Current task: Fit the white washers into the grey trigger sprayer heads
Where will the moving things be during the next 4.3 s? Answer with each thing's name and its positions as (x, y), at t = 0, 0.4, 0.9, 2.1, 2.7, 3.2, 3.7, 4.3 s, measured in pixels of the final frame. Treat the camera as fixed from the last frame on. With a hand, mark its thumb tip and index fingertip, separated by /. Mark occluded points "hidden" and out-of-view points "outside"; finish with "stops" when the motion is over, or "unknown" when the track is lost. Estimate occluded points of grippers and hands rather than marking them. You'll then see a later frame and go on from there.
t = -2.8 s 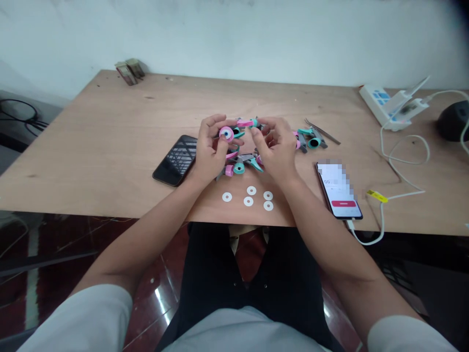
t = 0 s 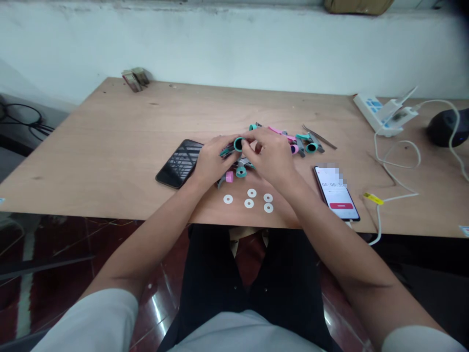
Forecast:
white washer: (228, 199) (235, 183) (245, 161) (240, 144) stops
right hand: (246, 140)/(241, 139) (219, 235)/(219, 209) (245, 170)/(237, 170) (247, 141)/(242, 139) (243, 145)/(240, 144) stops

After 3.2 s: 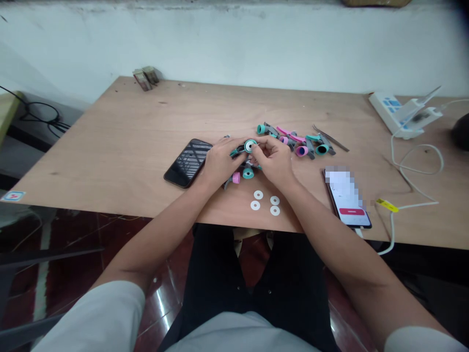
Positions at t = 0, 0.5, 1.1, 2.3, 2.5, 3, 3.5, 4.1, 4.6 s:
grey trigger sprayer head with teal collar: (245, 149) (247, 147) (248, 147) (246, 144) (247, 145) (252, 141) (261, 129) (242, 141) (242, 145)
left hand: (244, 153)/(253, 141) (246, 149)/(252, 140) (245, 149)/(249, 139) (244, 145)/(250, 134) (245, 146)/(250, 136) (244, 149)/(250, 140) (243, 141)/(240, 123) (239, 145)/(240, 132) (233, 146)/(239, 137)
right hand: (250, 144)/(249, 144) (251, 145)/(249, 143) (250, 147)/(249, 145) (247, 148)/(248, 134) (249, 147)/(251, 135) (252, 147)/(250, 142) (272, 129)/(269, 127) (267, 131)/(264, 131) (273, 144)/(269, 133)

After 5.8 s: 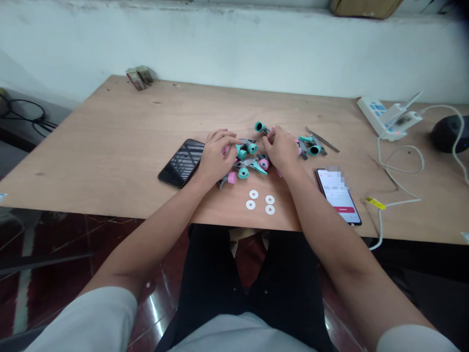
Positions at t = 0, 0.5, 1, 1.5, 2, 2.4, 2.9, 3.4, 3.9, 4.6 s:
grey trigger sprayer head with teal collar: (263, 129) (262, 125) (233, 147) (234, 147) (236, 149) (233, 148) (233, 147) (233, 147) (235, 148) (238, 152)
white washer: (254, 194) (254, 194) (254, 194) (253, 192) (243, 155) (235, 147) (235, 146) (235, 145) (237, 147) (240, 151)
left hand: (231, 148)/(239, 146) (236, 143)/(239, 136) (243, 148)/(241, 139) (246, 149)/(243, 142) (246, 149)/(245, 143) (242, 148)/(244, 140) (242, 149)/(243, 139) (241, 150)/(243, 138) (241, 150)/(246, 141) (241, 150)/(246, 143)
right hand: (265, 140)/(265, 140) (275, 125)/(272, 129) (254, 141)/(255, 138) (254, 196)/(254, 194) (239, 161)/(244, 157) (236, 152)/(229, 144) (236, 156)/(233, 153) (236, 156)/(231, 147) (240, 154)/(234, 151) (241, 152)/(238, 133)

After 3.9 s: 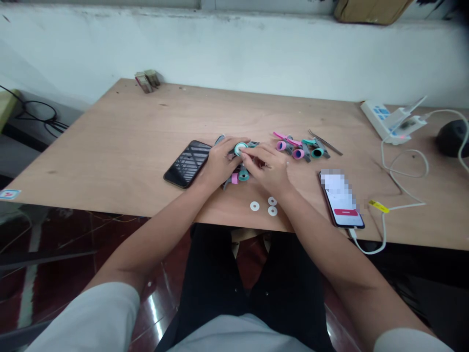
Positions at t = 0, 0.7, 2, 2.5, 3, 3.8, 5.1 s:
grey trigger sprayer head with teal collar: (241, 149) (243, 153) (251, 148) (251, 148) (251, 144) (247, 141) (243, 131)
white washer: (241, 149) (243, 153) hidden hidden (250, 143) hidden hidden
right hand: (244, 155)/(238, 152) (245, 154)/(242, 135) (257, 145)/(253, 138) (257, 144)/(254, 142) (252, 144)/(251, 143) (253, 147)/(253, 147) (254, 210)/(253, 205)

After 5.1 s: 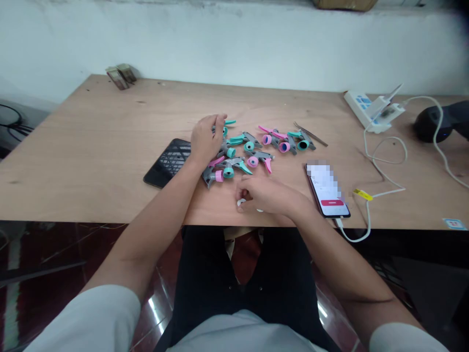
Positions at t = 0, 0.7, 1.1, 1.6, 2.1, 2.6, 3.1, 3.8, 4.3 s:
grey trigger sprayer head with teal collar: (224, 128) (218, 125) (213, 122) stops
grey trigger sprayer head with pink collar: (270, 137) (269, 135) (268, 128) (238, 126) (236, 131) (238, 134) (241, 133) (240, 129) (234, 125)
white washer: (241, 202) (262, 153) (272, 129) (244, 133) (239, 132) (240, 133) (242, 132) (244, 133) (238, 129)
left hand: (223, 117)/(229, 118) (225, 117)/(233, 126) (234, 123)/(236, 130) (238, 139)/(244, 121) (234, 139)/(238, 124) (236, 141)/(245, 128) (240, 135)/(246, 127) (239, 135)/(247, 126) (234, 134)/(241, 125)
right hand: (241, 209)/(240, 204) (263, 143)/(265, 135) (267, 129)/(267, 127) (235, 131)/(241, 127) (239, 132)/(237, 128) (239, 131)/(241, 130) (241, 131)/(242, 130) (244, 130)/(246, 130) (255, 130)/(254, 123)

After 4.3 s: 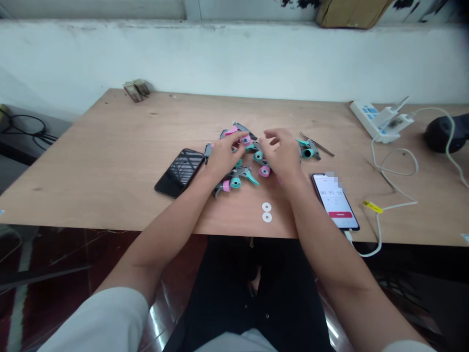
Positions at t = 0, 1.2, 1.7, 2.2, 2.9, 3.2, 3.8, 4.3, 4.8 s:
grey trigger sprayer head with pink collar: (243, 136) (244, 152) (244, 152) hidden hidden hidden hidden hidden hidden
grey trigger sprayer head with pink collar: hidden (287, 144) (287, 133) (240, 142) (241, 141) (243, 143) (242, 142) (249, 143) (247, 143)
white washer: (267, 207) (267, 207) (267, 207) (267, 207) (264, 205) (263, 203) (249, 141) stops
left hand: (243, 145)/(249, 136) (239, 147)/(250, 144) (249, 151)/(257, 138) (248, 146)/(250, 131) (246, 145)/(250, 133) (245, 148)/(253, 134) (245, 148)/(250, 125) (249, 150)/(256, 130) (247, 143)/(253, 129)
right hand: (263, 141)/(263, 134) (284, 147)/(281, 146) (289, 127)/(285, 127) (252, 141)/(248, 140) (263, 201)/(265, 204) (263, 207)/(265, 204) (247, 139)/(245, 133) (247, 140)/(256, 137) (248, 139)/(256, 136)

